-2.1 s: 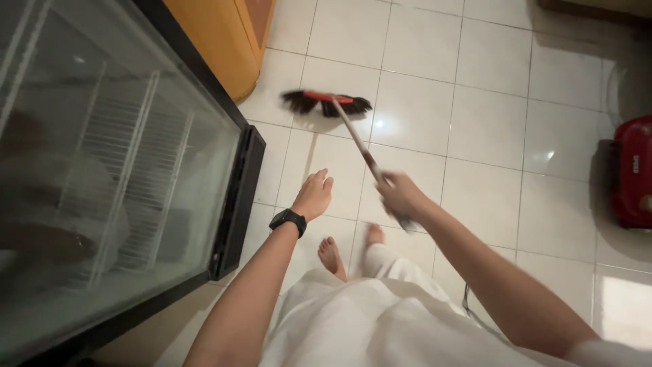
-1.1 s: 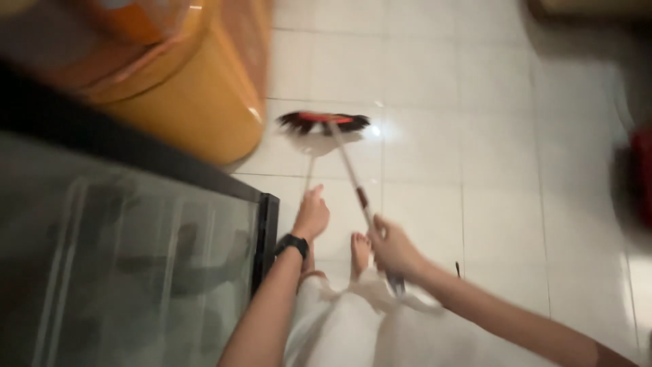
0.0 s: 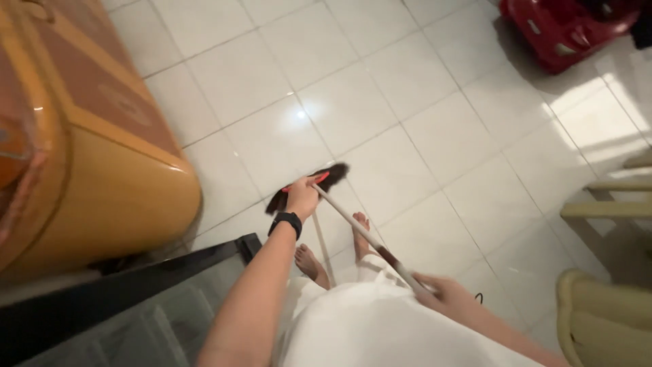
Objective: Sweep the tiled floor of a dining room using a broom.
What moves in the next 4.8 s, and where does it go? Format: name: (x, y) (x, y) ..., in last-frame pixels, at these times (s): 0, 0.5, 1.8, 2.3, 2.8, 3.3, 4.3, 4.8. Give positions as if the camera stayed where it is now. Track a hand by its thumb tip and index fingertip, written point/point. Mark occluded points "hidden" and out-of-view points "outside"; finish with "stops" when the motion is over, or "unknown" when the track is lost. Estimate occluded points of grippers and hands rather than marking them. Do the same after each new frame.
broom with black bristles and red head: (346, 217) (303, 130) (417, 177) (386, 101) (529, 172) (509, 140) (546, 121) (423, 50)
left hand: (311, 183)/(313, 178) (313, 179)/(314, 172) (426, 242)/(431, 238) (391, 168)/(394, 170) (461, 201)/(473, 210) (483, 198)/(482, 192) (507, 116)/(494, 116) (395, 28)/(378, 24)
right hand: (417, 294)/(412, 275) (323, 181)/(320, 177) (452, 262)/(452, 244) (415, 180)/(409, 170) (478, 196)/(482, 194) (505, 186)/(502, 187) (544, 115)/(518, 125) (518, 79)/(501, 84)

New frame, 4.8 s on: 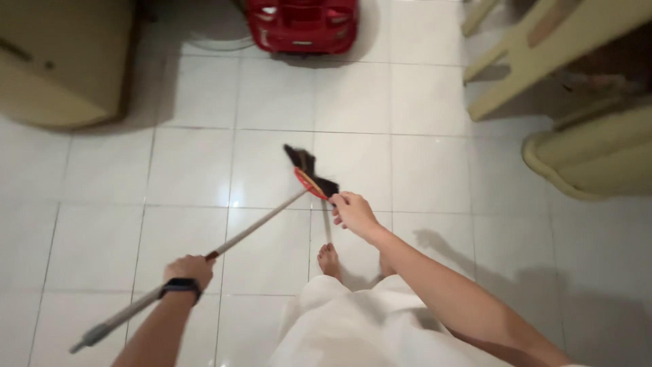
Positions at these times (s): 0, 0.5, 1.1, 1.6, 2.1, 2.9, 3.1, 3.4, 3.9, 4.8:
broom with black bristles and red head: (250, 229) (361, 176) (228, 262) (288, 175) (455, 177) (366, 148) (409, 112) (330, 143) (372, 51) outside
left hand: (213, 260)/(199, 271) (324, 203)/(315, 213) (193, 295)/(180, 304) (326, 205)/(327, 206) (530, 202)/(523, 190) (425, 143)/(424, 140) (474, 106)/(463, 107) (383, 143)/(378, 139) (426, 23)/(420, 33) outside
right hand: (335, 198)/(330, 206) (369, 266)/(365, 270) (319, 261)/(315, 266) (345, 252)/(335, 233) (612, 188)/(581, 182) (485, 117)/(469, 115) (531, 85)/(516, 82) (415, 138)/(401, 132) outside/(442, 2) outside

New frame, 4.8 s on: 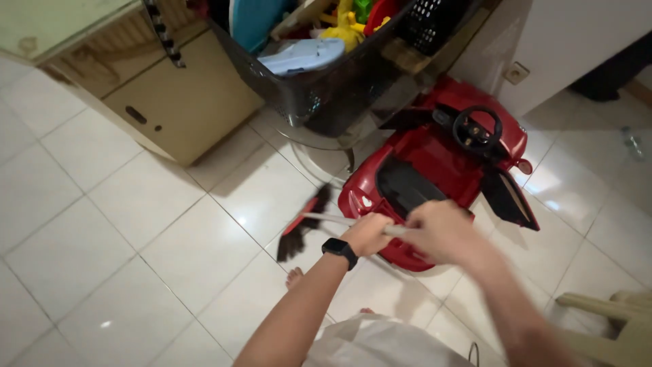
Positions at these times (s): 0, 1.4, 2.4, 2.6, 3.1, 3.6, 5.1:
broom with black bristles and red head: (341, 220) (275, 130) (257, 81) (236, 91) (180, 140) (200, 80) (235, 134)
left hand: (389, 234)/(387, 235) (323, 160)/(329, 154) (299, 104)/(305, 97) (286, 108)/(289, 102) (236, 144)/(237, 139) (265, 75)/(268, 68) (289, 151)/(292, 150)
right hand: (400, 234)/(409, 235) (323, 141)/(326, 144) (301, 84)/(302, 87) (286, 83)/(284, 84) (233, 121)/(229, 120) outside/(265, 12) (313, 114)/(305, 121)

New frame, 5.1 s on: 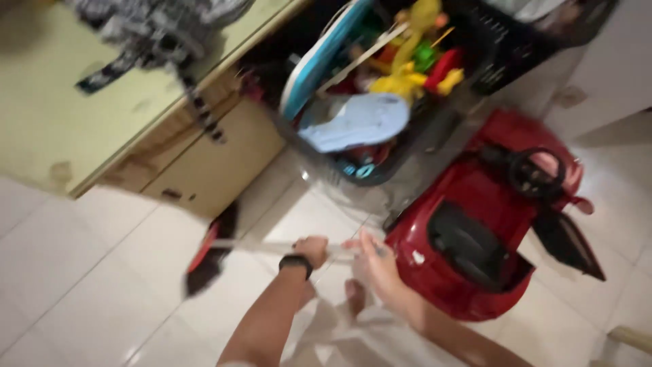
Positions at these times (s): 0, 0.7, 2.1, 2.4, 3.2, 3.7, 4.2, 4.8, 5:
broom with black bristles and red head: (263, 247) (354, 273) outside outside (291, 263) (225, 304) (296, 298) (285, 355) (327, 333)
left hand: (322, 243)/(324, 240) (406, 250)/(409, 238) outside (354, 359)/(352, 351) (357, 225)/(354, 214) (299, 260)/(282, 252) (353, 250)/(348, 249) (327, 304)/(341, 294) (383, 282)/(382, 276)
right hand: (365, 230)/(355, 238) (452, 211)/(453, 240) outside outside (379, 219)/(356, 217) (304, 256)/(284, 263) (368, 248)/(351, 252) (375, 297)/(351, 292) (405, 278)/(394, 275)

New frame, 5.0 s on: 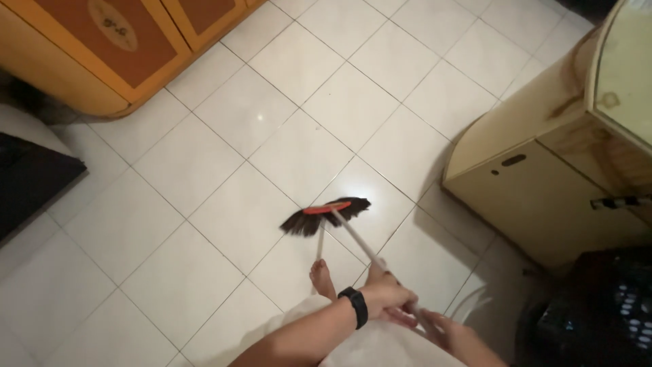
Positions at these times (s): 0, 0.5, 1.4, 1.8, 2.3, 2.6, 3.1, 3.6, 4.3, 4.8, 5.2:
broom with black bristles and red head: (359, 241) (321, 188) (296, 185) (247, 199) (276, 111) (226, 129) (262, 95) (194, 108) (179, 67) (217, 49) outside
left hand: (419, 299)/(413, 299) (341, 229)/(350, 238) (304, 246)/(314, 254) (266, 213)/(270, 222) (258, 143)/(274, 151) (236, 136)/(240, 149) (205, 137)/(214, 151) (223, 145)/(225, 156) (220, 118)/(224, 119) (208, 85)/(220, 88) (203, 49)/(204, 56)
right hand: (425, 324)/(419, 312) (343, 252)/(339, 240) (317, 233)/(316, 232) (273, 270)/(284, 257) (269, 154)/(270, 159) (210, 200)/(228, 200) (247, 135)/(246, 138) (159, 153)/(172, 156) (148, 121)/(170, 128) (168, 49)/(178, 59) (124, 28)/(142, 47)

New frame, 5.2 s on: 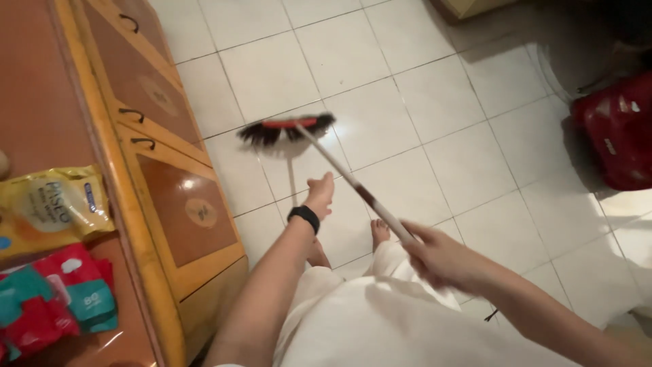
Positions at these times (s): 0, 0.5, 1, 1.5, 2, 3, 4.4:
broom with black bristles and red head: (339, 168) (264, 171) (316, 138) (381, 128) (333, 77) (389, 29) outside
left hand: (331, 173)/(316, 178) (302, 189)/(274, 188) (317, 168)/(319, 169) (419, 174)/(416, 176) (347, 129)/(341, 119) (384, 117)/(382, 131) outside/(418, 6)
right hand: (397, 237)/(390, 231) (291, 245)/(291, 224) (326, 199)/(331, 191) (454, 193)/(441, 188) (341, 130)/(337, 133) (409, 75)/(403, 80) (461, 18)/(455, 28)

